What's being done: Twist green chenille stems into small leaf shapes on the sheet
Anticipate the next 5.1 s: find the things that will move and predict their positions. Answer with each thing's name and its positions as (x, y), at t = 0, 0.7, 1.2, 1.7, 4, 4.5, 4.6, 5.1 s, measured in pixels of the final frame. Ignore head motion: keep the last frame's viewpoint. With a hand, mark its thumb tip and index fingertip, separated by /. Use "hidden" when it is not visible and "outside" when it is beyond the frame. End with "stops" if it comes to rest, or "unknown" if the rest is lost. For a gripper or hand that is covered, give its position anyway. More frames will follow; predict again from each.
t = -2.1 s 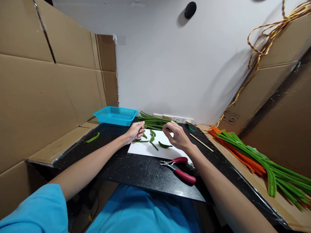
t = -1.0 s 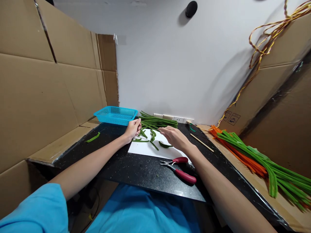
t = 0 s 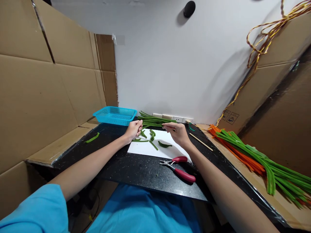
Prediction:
left hand: (145, 119)/(141, 126) (148, 121)/(144, 128) (150, 124)/(147, 129) (150, 126)/(148, 127) (150, 125)/(147, 131) stops

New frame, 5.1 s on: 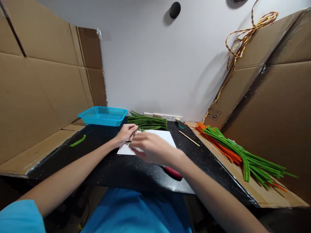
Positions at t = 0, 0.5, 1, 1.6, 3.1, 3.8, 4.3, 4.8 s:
green chenille stem: (139, 130) (144, 131) (145, 131) (145, 132) (146, 128) stops
right hand: (146, 148)/(145, 139) (151, 133)/(148, 133) (149, 134)/(146, 132) (150, 134)/(147, 133) (153, 126)/(153, 127) (155, 125)/(155, 125) (153, 127)/(154, 126) (156, 124)/(155, 124)

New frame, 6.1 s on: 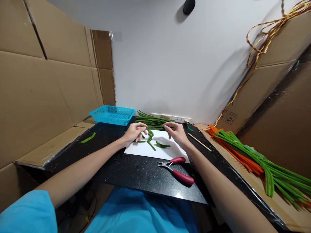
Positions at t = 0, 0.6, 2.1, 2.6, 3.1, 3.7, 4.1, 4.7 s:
green chenille stem: (155, 127) (154, 129) (150, 136) (148, 136) (150, 133) stops
left hand: (147, 127)/(147, 127) (148, 128)/(148, 128) (154, 135)/(154, 141) (154, 134)/(153, 137) (154, 131)/(153, 137) (154, 133)/(152, 137) (155, 135)/(151, 140) (156, 136)/(152, 140)
right hand: (163, 126)/(162, 127) (162, 126)/(162, 130) (158, 129)/(157, 127) (156, 132)/(155, 131) (159, 127)/(159, 126) (157, 130)/(157, 128) (156, 130)/(157, 134) (155, 132)/(155, 133)

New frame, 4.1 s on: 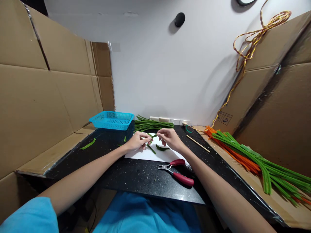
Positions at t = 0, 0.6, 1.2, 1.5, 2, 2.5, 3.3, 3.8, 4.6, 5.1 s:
green chenille stem: (152, 137) (152, 137) (153, 137) (153, 137) (153, 138) (150, 143) (150, 136) (150, 135) (153, 137) (154, 136)
left hand: (155, 139)/(151, 143) (156, 139)/(152, 144) (156, 139)/(150, 146) (156, 139)/(150, 146) (155, 136)/(150, 145) (155, 140)/(153, 145) (153, 133)/(151, 135) (152, 133)/(151, 134) (154, 139)/(151, 139) (154, 137)/(151, 139)
right hand: (156, 134)/(157, 137) (154, 135)/(155, 136) (154, 138)/(154, 136) (154, 138)/(154, 135) (153, 137)/(153, 136) (153, 137)/(152, 133) (150, 137)/(153, 135) (150, 137)/(149, 138) (155, 136)/(154, 138) (154, 135)/(154, 135)

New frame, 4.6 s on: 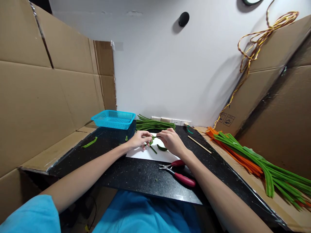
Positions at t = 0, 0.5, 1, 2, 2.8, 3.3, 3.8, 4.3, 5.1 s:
green chenille stem: (155, 137) (155, 136) (150, 126) (157, 133) (155, 134) (153, 137) (155, 138) (155, 135) (156, 134)
left hand: (155, 139)/(152, 139) (156, 137)/(152, 138) (149, 128)/(147, 131) (156, 136)/(153, 138) (151, 134)/(149, 135) (151, 137)/(151, 137) (155, 136)/(152, 138) stops
right hand: (157, 136)/(155, 138) (156, 135)/(156, 135) (157, 131)/(155, 130) (155, 131)/(158, 137) (154, 136)/(152, 133) (160, 138)/(151, 135) (160, 137)/(155, 138) (159, 138)/(153, 137) (159, 136)/(152, 136)

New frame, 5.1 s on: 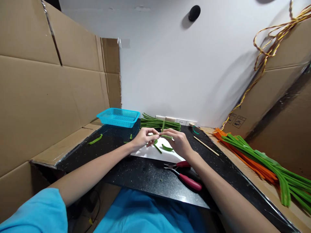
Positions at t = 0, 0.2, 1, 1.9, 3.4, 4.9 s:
left hand: (161, 136)/(159, 137) (161, 136)/(159, 137) (161, 136)/(158, 137) (161, 138)/(157, 139) (161, 132)/(156, 137) (159, 130)/(160, 131)
right hand: (164, 135)/(157, 135) (161, 133)/(159, 136) (164, 131)/(164, 135) (164, 138)/(158, 138) (156, 135)/(159, 140) (164, 130)/(165, 132)

